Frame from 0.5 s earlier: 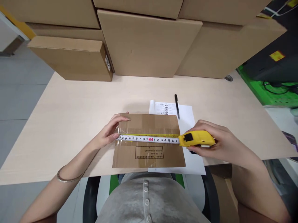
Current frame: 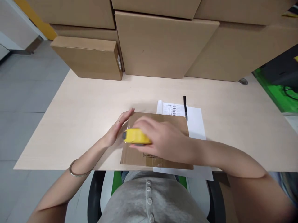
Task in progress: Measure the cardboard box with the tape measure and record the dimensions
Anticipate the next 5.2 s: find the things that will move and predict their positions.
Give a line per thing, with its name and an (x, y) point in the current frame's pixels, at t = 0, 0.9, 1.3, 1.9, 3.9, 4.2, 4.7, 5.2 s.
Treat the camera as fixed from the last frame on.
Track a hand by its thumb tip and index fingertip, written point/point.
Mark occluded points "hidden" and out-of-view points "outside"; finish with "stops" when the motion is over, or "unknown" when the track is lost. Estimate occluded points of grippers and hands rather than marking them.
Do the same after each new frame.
small SF Express cardboard box: (157, 141) (164, 126) (156, 114) (161, 131) (163, 127) (161, 127) (160, 132) (158, 132)
yellow tape measure: (137, 136) (214, 159) (230, 121) (191, 117) hidden (230, 121) (185, 97) (155, 94)
left hand: (118, 121)/(132, 109) (123, 124)/(125, 102) (117, 120)/(121, 108) (129, 121)/(136, 113) (122, 120)/(131, 103) (128, 142)/(132, 112) (150, 182)/(151, 141) unknown
right hand: (131, 148)/(132, 132) (206, 166)/(205, 157) (208, 124)/(205, 112) (162, 126)/(158, 101) unknown

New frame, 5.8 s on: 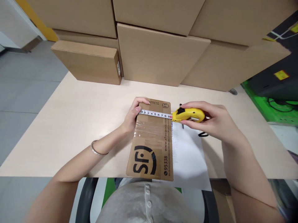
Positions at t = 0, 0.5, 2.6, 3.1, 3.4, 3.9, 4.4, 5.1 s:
small SF Express cardboard box: (152, 138) (151, 138) (154, 144) stops
yellow tape measure: (189, 115) (178, 108) (176, 135) stops
black pen: (182, 123) (182, 123) (182, 112) (201, 114) stops
left hand: (140, 106)/(147, 106) (138, 107)/(145, 102) (126, 129)/(130, 120) unknown
right hand: (182, 122)/(179, 108) (169, 118)/(168, 104) (181, 116)/(185, 123) (177, 118)/(183, 118) (178, 117)/(184, 121) stops

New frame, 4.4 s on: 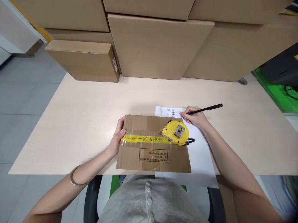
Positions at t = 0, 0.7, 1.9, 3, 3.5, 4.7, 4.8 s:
yellow tape measure: (176, 132) (176, 132) (176, 132) (176, 132) (152, 135) (205, 139) (208, 140)
black pen: (203, 110) (204, 108) (204, 107) (178, 114) stops
left hand: (125, 128)/(129, 117) (125, 127)/(130, 117) (125, 128)/(130, 118) (125, 131)/(133, 124) (114, 124)/(134, 126) (125, 135)/(132, 127) (124, 135)/(132, 127)
right hand: (178, 113)/(186, 116) (179, 113)/(187, 116) (182, 114)/(188, 116) (186, 112)/(188, 116) (149, 144)/(150, 127) (199, 145)/(196, 132) (200, 147)/(200, 135)

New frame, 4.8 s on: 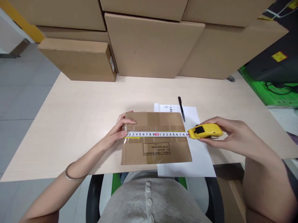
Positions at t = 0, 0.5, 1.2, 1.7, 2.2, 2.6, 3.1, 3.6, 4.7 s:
small SF Express cardboard box: (156, 138) (157, 138) (159, 132) (159, 124) (159, 126) (157, 124) (158, 124) (159, 125) (160, 130)
yellow tape measure: (205, 131) (131, 132) (223, 129) (216, 120) (145, 117) (216, 119) (198, 115) (235, 123) (161, 93)
left hand: (126, 132)/(133, 124) (119, 131)/(133, 120) (109, 113)/(129, 108) (119, 122)/(130, 111) (119, 118)/(127, 114) (122, 119)/(127, 114) (118, 118)/(127, 114) (120, 129)/(124, 104) (121, 100)/(144, 91)
right hand: (198, 138)/(198, 128) (131, 142)/(126, 129) (211, 126)/(210, 130) (197, 129)/(201, 105) (142, 126)/(128, 114) (210, 126)/(208, 115) (187, 127)/(183, 112) (212, 128)/(219, 123) (154, 106)/(154, 87)

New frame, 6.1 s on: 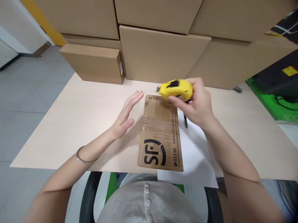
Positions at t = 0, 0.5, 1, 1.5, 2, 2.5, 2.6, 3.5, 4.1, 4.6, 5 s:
small SF Express cardboard box: (161, 131) (155, 132) (156, 140) stops
yellow tape measure: (176, 90) (212, 98) (192, 123) (173, 140) stops
black pen: (185, 120) (185, 120) (185, 120) (185, 120) (191, 105) (201, 105) (200, 107) (200, 109) stops
left hand: (134, 122)/(145, 98) (120, 134)/(114, 113) (126, 123)/(133, 113) (128, 125)/(134, 117) (130, 124)/(134, 118) stops
right hand: (169, 97)/(174, 87) (205, 92)/(206, 97) (189, 117)/(193, 122) (184, 116)/(188, 121) (184, 113)/(186, 120) (182, 115)/(186, 115) (181, 115)/(186, 116) stops

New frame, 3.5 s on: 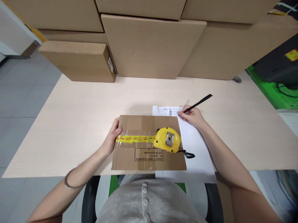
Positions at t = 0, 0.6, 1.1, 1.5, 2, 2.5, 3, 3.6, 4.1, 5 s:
yellow tape measure: (167, 139) (167, 139) (167, 139) (167, 139) (167, 139) (167, 139) (167, 139) (165, 144) (125, 137) (202, 139)
black pen: (196, 105) (197, 104) (197, 104) (198, 104) (198, 103) (198, 103) (184, 108) (178, 111) stops
left hand: (122, 127)/(126, 119) (122, 126)/(126, 119) (122, 126)/(126, 118) (122, 126)/(126, 119) (123, 126)/(126, 120) (123, 126)/(126, 120) (121, 129)/(121, 113) (109, 125)/(128, 124) (114, 133)/(128, 124) (118, 137)/(127, 125)
right hand: (176, 113)/(183, 114) (176, 112)/(183, 113) (177, 112)/(183, 114) (177, 112)/(185, 113) (178, 112)/(185, 113) (180, 112)/(185, 113) (180, 117)/(189, 122) (161, 155)/(161, 136) (120, 148)/(111, 132) (195, 147)/(194, 136)

